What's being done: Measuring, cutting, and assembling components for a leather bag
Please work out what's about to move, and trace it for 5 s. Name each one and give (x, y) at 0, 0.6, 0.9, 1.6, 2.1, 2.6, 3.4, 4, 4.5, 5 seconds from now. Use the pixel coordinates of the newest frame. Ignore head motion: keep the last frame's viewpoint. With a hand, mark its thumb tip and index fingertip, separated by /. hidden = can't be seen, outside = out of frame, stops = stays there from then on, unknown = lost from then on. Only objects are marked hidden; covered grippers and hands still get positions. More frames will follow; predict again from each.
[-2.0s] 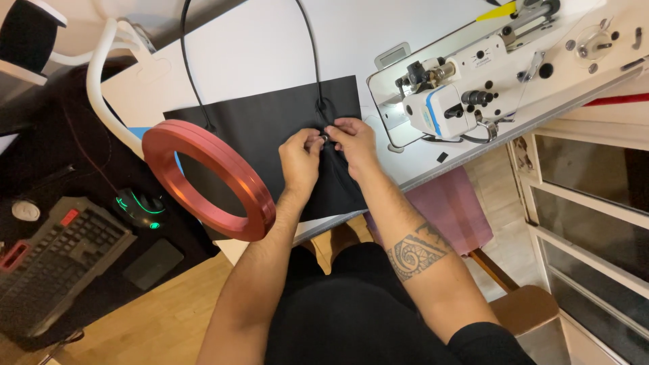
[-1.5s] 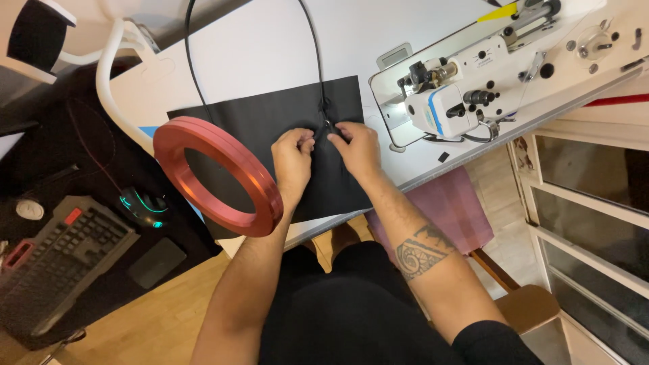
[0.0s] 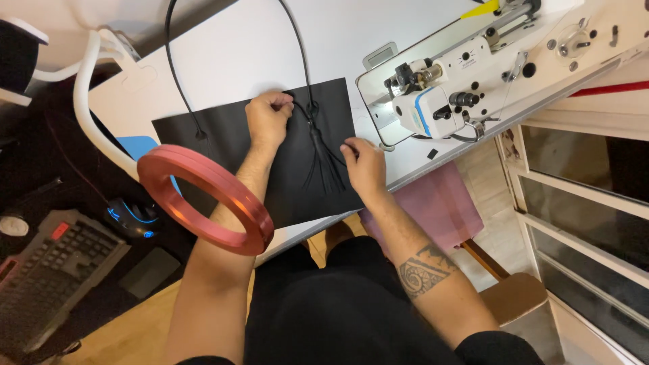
thin black leather strip: (302, 108) (303, 107) (302, 111) (302, 110) (303, 111) (305, 111) (315, 113) stops
left hand: (289, 106)/(290, 100) (291, 106)/(289, 101) (292, 108)/(290, 102) (291, 108)/(289, 102) (290, 109)/(288, 103) (296, 110)/(296, 104) (296, 120)/(298, 114) (315, 123)/(314, 120) (306, 125)/(307, 116) (323, 140)/(308, 129)
right hand: (342, 148)/(346, 143) (347, 193)/(347, 191) (322, 164)/(333, 154) (319, 148)/(324, 142) (316, 146)/(326, 142) (321, 150)/(329, 147) (319, 110)/(323, 104) (321, 114)/(324, 107) (330, 115)/(331, 110) (318, 113)/(323, 114)

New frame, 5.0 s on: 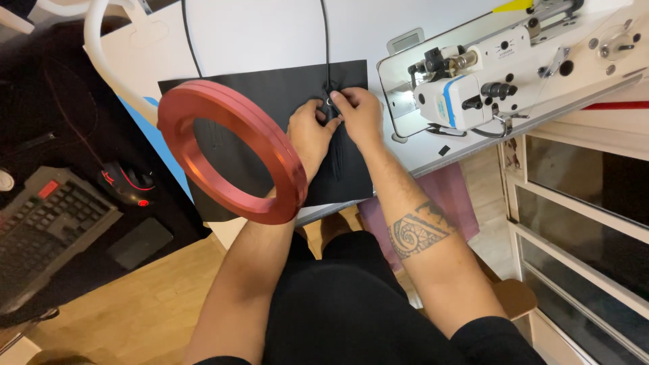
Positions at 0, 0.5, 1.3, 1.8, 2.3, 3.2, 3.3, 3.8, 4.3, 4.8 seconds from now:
black leather tassel with metal ring: (334, 140) (345, 171) (333, 198) (343, 242) (365, 277) (374, 299) (366, 296) (358, 284) (353, 302) (332, 327)
thin black leather strip: (335, 91) (334, 92) (364, 111) (423, 239) (407, 267) (407, 270) (419, 278) (405, 280) (392, 297) (369, 289)
left hand: (337, 121)/(323, 107) (346, 158)/(336, 150) (335, 186)/(325, 175) (350, 231)/(337, 218) (375, 258)/(377, 244) (375, 267)/(396, 263) (370, 263)/(387, 256) (388, 271)/(387, 274) (390, 288)/(388, 287) (366, 305)/(369, 292)
right hand: (336, 90)/(340, 93) (335, 104)/(339, 99) (383, 135)/(377, 134) (432, 238)/(431, 244) (415, 269)/(420, 271) (419, 286)/(417, 285) (420, 289)/(419, 290) (415, 285)/(403, 274) (397, 315)/(399, 318) (381, 293)/(382, 291)

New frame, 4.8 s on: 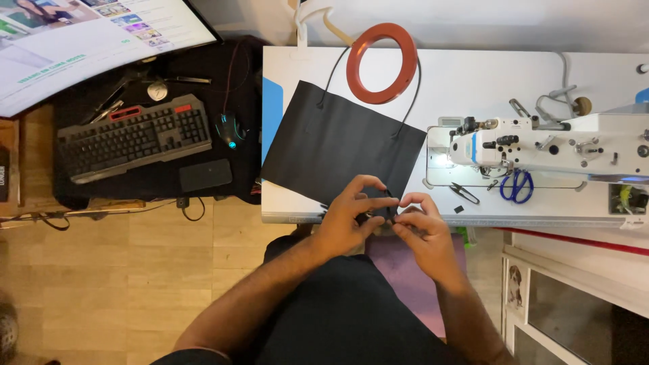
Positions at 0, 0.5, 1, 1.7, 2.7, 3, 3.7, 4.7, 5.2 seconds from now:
black leather tassel with metal ring: (362, 213) (363, 212) (364, 212) (371, 215) (361, 204) (355, 200) stops
thin black leather strip: (391, 211) (389, 219) (387, 225) hidden (389, 223) (388, 211) (388, 209) (385, 212) (381, 213)
left hand: (386, 218)/(396, 199) (386, 216)/(392, 211) (387, 220)/(394, 216) (392, 226)/(387, 224) (385, 203)/(386, 198) (381, 197)/(385, 194) (379, 187)/(380, 197) (383, 199)/(384, 205) (382, 199)/(382, 204)
right hand: (397, 225)/(397, 226) (389, 229)/(393, 228) (384, 237)/(390, 235) (382, 235)/(386, 231) (384, 228)/(388, 226) (385, 222)/(389, 214) (394, 221)/(390, 215) (378, 219)/(386, 200) (382, 217)/(375, 219)

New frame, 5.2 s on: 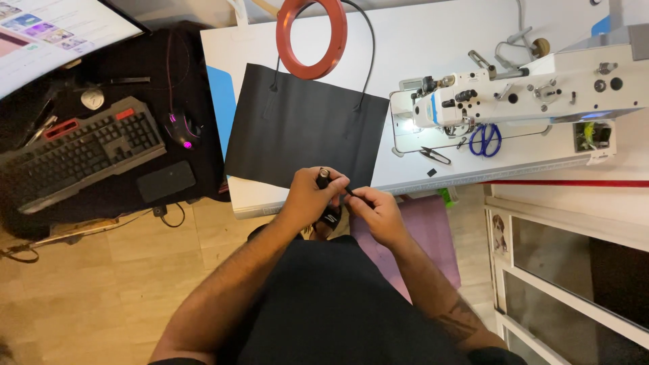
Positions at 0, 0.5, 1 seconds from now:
black leather tassel with metal ring: (322, 180) (325, 184) (261, 225)
thin black leather strip: (349, 193) (348, 194) (363, 196)
left hand: (346, 178)/(348, 183) (344, 182)/(344, 188) (296, 218)/(309, 215)
right hand: (350, 196)/(344, 198) (351, 198)/(348, 196) (358, 196)/(356, 191)

